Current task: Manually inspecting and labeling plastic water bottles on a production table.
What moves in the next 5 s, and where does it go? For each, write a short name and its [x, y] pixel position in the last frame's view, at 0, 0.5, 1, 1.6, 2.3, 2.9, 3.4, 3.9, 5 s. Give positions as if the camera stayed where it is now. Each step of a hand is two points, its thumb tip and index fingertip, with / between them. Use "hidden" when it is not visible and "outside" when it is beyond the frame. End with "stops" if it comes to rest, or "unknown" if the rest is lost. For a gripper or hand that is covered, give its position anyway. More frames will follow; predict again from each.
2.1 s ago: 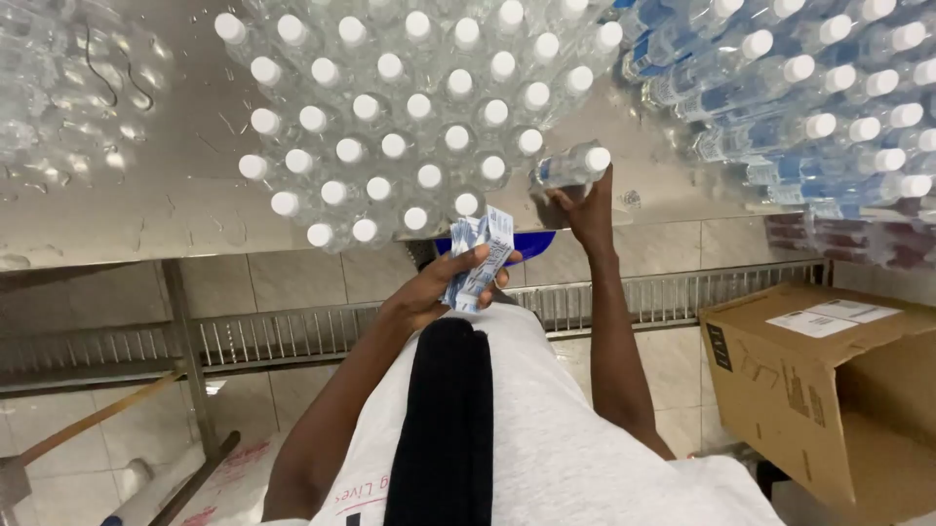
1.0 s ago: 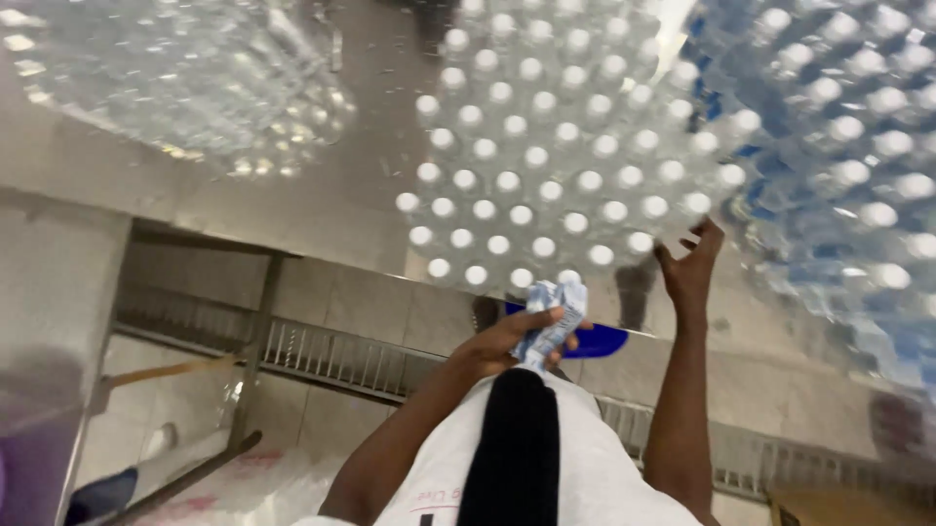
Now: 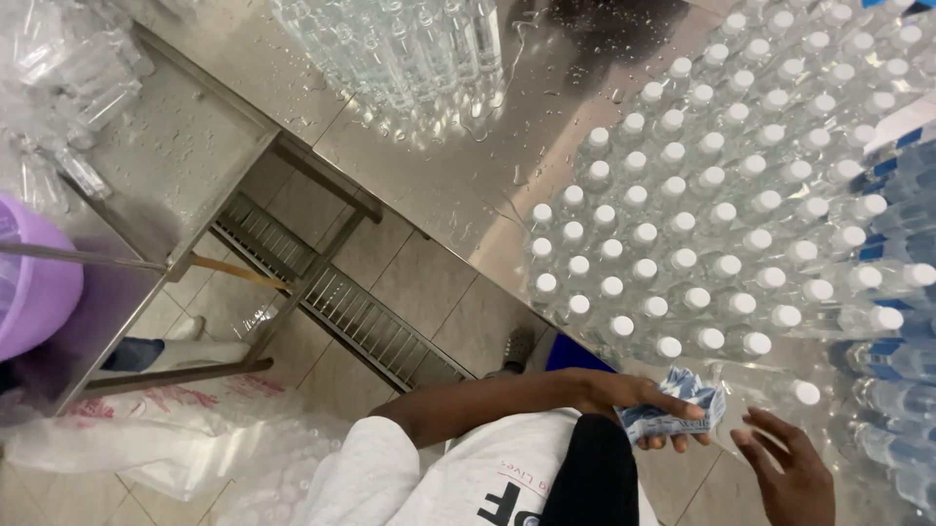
stack of blue and white labels: [673, 406] [677, 428] [672, 425] [665, 414] [664, 405] [657, 404] [655, 405] [653, 403] [664, 407]
clear white-capped water bottle: [771, 386] [771, 386] [771, 386] [771, 386] [771, 386] [778, 388] [762, 385] [762, 383] outside
blue and white sleeve label: hidden [812, 456] [868, 437] [890, 417] [886, 411] [844, 394] [791, 389] [777, 384] outside
left hand: [697, 413]/[707, 443] [705, 441]/[697, 455] [701, 429]/[701, 453] [688, 416]/[694, 439] [685, 404]/[693, 430] [679, 401]/[688, 426] [675, 402]/[685, 426] [674, 400]/[686, 426] [686, 403]/[693, 429]
right hand: [735, 432]/[749, 417] [724, 452]/[753, 436] [807, 425]/[841, 422] [832, 400]/[850, 395] [827, 403]/[837, 386] [761, 398]/[818, 389] [724, 385]/[784, 378] [708, 382]/[772, 370] [834, 471]/[895, 489]

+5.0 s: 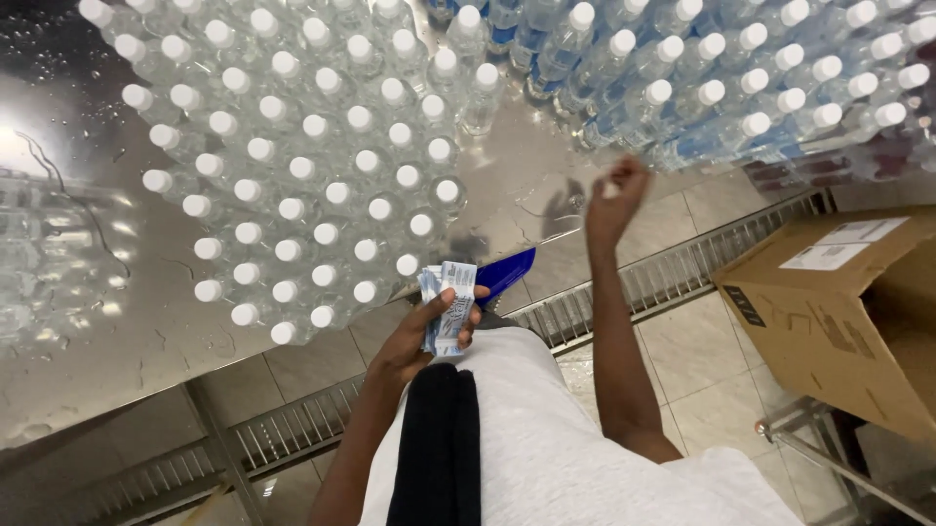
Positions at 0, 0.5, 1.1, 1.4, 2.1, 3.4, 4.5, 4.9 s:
stack of blue and white labels: [448, 307] [449, 313] [464, 308] [462, 308] [442, 309] [433, 312] [428, 310] [424, 317]
clear white-capped water bottle: [478, 101] [491, 143] [487, 200] [487, 200] [487, 200] [490, 197] [675, 156] [675, 156]
blue and white sleeve label: hidden hidden hidden [466, 294] [484, 201] [482, 202] [658, 163] [658, 163]
left hand: [450, 293]/[483, 290] [450, 301]/[487, 297] [471, 292]/[502, 292] [467, 293]/[494, 299] [447, 292]/[482, 294] [434, 297]/[470, 296] [430, 292]/[466, 290] [425, 299]/[460, 297]
right hand: [596, 183]/[624, 158] [471, 164]/[498, 123] [481, 292]/[483, 266] [489, 278]/[488, 253] [518, 195]/[511, 173] [478, 222]/[507, 177] [533, 186]/[560, 152] [456, 231]/[457, 182]

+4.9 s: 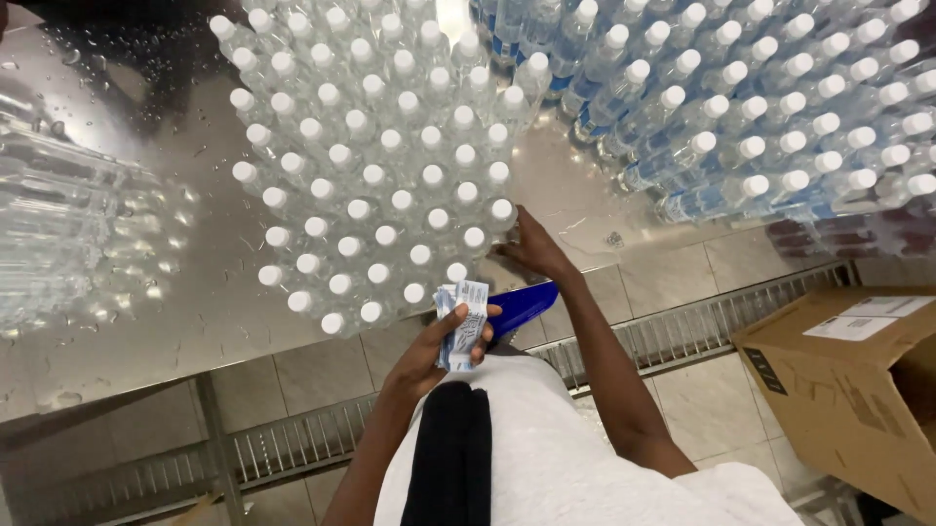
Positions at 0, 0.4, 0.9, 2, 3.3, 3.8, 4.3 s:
stack of blue and white labels: [461, 324] [492, 321] [499, 316] [492, 321] [479, 317] [479, 324] [484, 328]
clear white-capped water bottle: [494, 221] [522, 232] [551, 232] [551, 232] [550, 231] [549, 228] [567, 218]
blue and white sleeve label: hidden hidden hidden [565, 225] [548, 233] [543, 232] [560, 223]
left hand: [466, 307]/[496, 310] [500, 304]/[529, 312] [510, 299]/[531, 313] [502, 304]/[529, 314] [485, 302]/[514, 306] [483, 309]/[513, 314] [489, 312]/[518, 315]
right hand: [494, 252]/[499, 207] [509, 248]/[534, 213] [527, 311]/[528, 272] [578, 211]/[581, 201] [534, 251]/[564, 209] [532, 251]/[555, 222] [548, 230]/[588, 202]

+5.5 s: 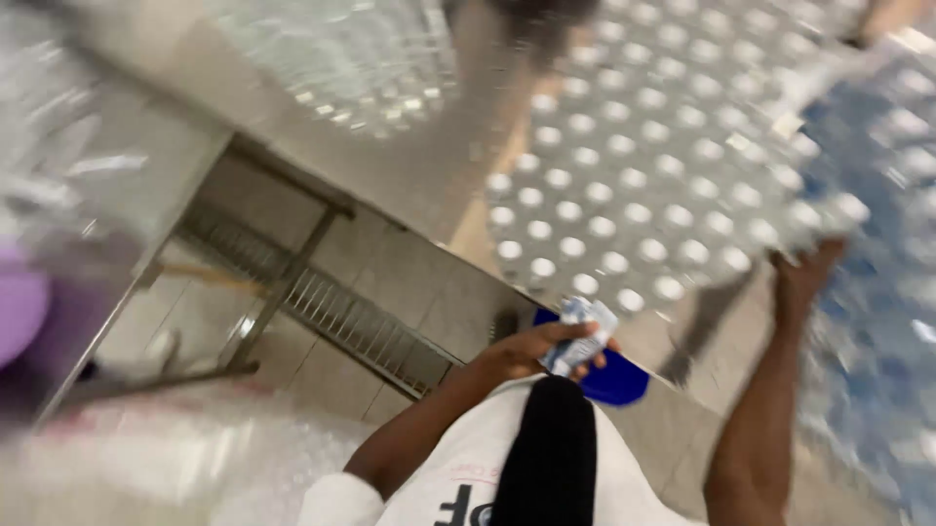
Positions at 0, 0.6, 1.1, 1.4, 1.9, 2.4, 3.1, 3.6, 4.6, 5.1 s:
stack of blue and white labels: [579, 336] [596, 300] [647, 314] [672, 342] [666, 346] [635, 315] [623, 305] [621, 306] [611, 296] [613, 302]
clear white-capped water bottle: [816, 225] [772, 258] [728, 291] [728, 291] [728, 291] [728, 291] [732, 297] [730, 294] [721, 290] [721, 292]
blue and white sleeve label: hidden hidden hidden [709, 342] [699, 348] [768, 328] [751, 296] [725, 296] [708, 291] [705, 293]
left hand: [594, 324]/[614, 344] [609, 288]/[643, 307] [669, 308]/[689, 339] [697, 338]/[700, 365] [693, 344]/[687, 368] [658, 306]/[671, 335] [643, 295]/[658, 324] [640, 293]/[652, 322] [628, 284]/[648, 310] [630, 285]/[649, 312]

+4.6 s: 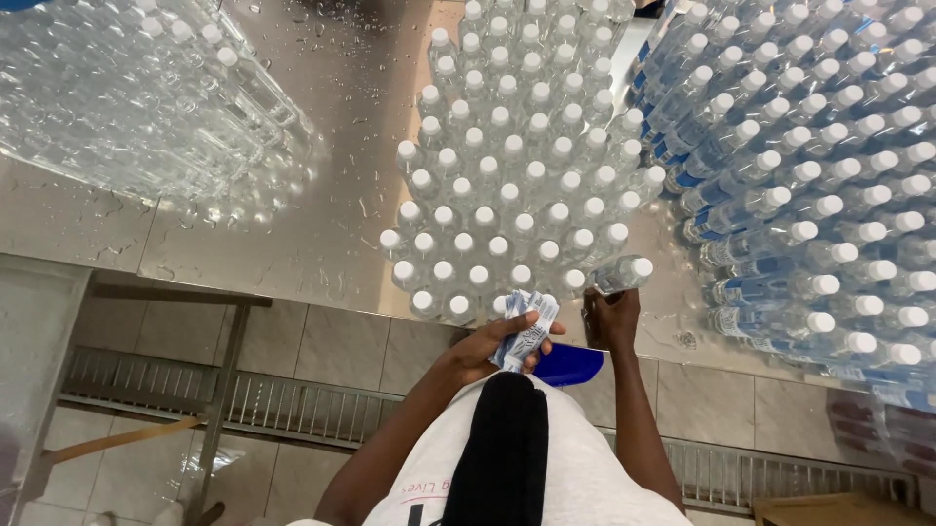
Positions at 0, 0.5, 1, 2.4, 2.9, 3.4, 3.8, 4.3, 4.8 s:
stack of blue and white labels: [524, 329] [527, 332] [523, 326] [523, 329] [529, 324] [541, 346] [545, 338] [522, 326] [532, 323]
blue and white sleeve label: [608, 278] [607, 281] [625, 269] hidden hidden hidden hidden hidden hidden
blue and white sleeve label: hidden hidden hidden hidden hidden hidden [592, 313] [645, 280] [639, 274]
left hand: [534, 313]/[560, 328] [535, 313]/[561, 329] [534, 309]/[560, 325] [532, 312]/[558, 327] [543, 309]/[574, 326] [558, 342]/[584, 358] [555, 323]/[572, 344] [527, 316]/[559, 331] [539, 306]/[569, 326]
right hand: [586, 289]/[613, 280] [585, 290]/[622, 270] [623, 274]/[648, 240] [595, 281]/[636, 258] [644, 317]/[665, 291] [575, 337]/[580, 309] [614, 311]/[625, 289] [663, 278]/[664, 263] [625, 292]/[660, 268]

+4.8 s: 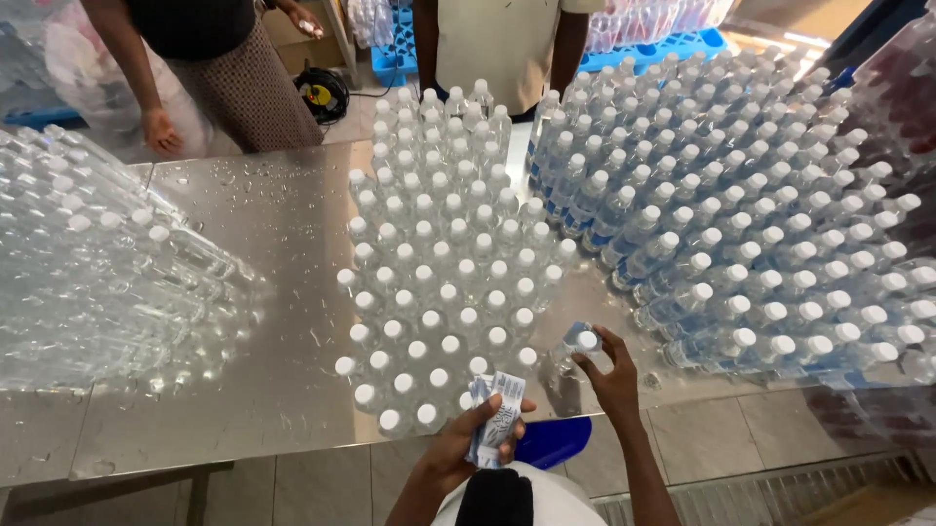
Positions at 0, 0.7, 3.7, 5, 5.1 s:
stack of blue and white labels: [494, 418] [489, 427] outside [523, 330] [466, 315]
left hand: [496, 400]/[530, 410] [491, 411]/[523, 417] [207, 522]/[246, 485] [509, 344]/[509, 318] [449, 328]/[450, 292]
right hand: [574, 360]/[597, 328] [556, 369]/[585, 337] [511, 342]/[514, 323] [710, 367]/[661, 338] [676, 377]/[642, 347]

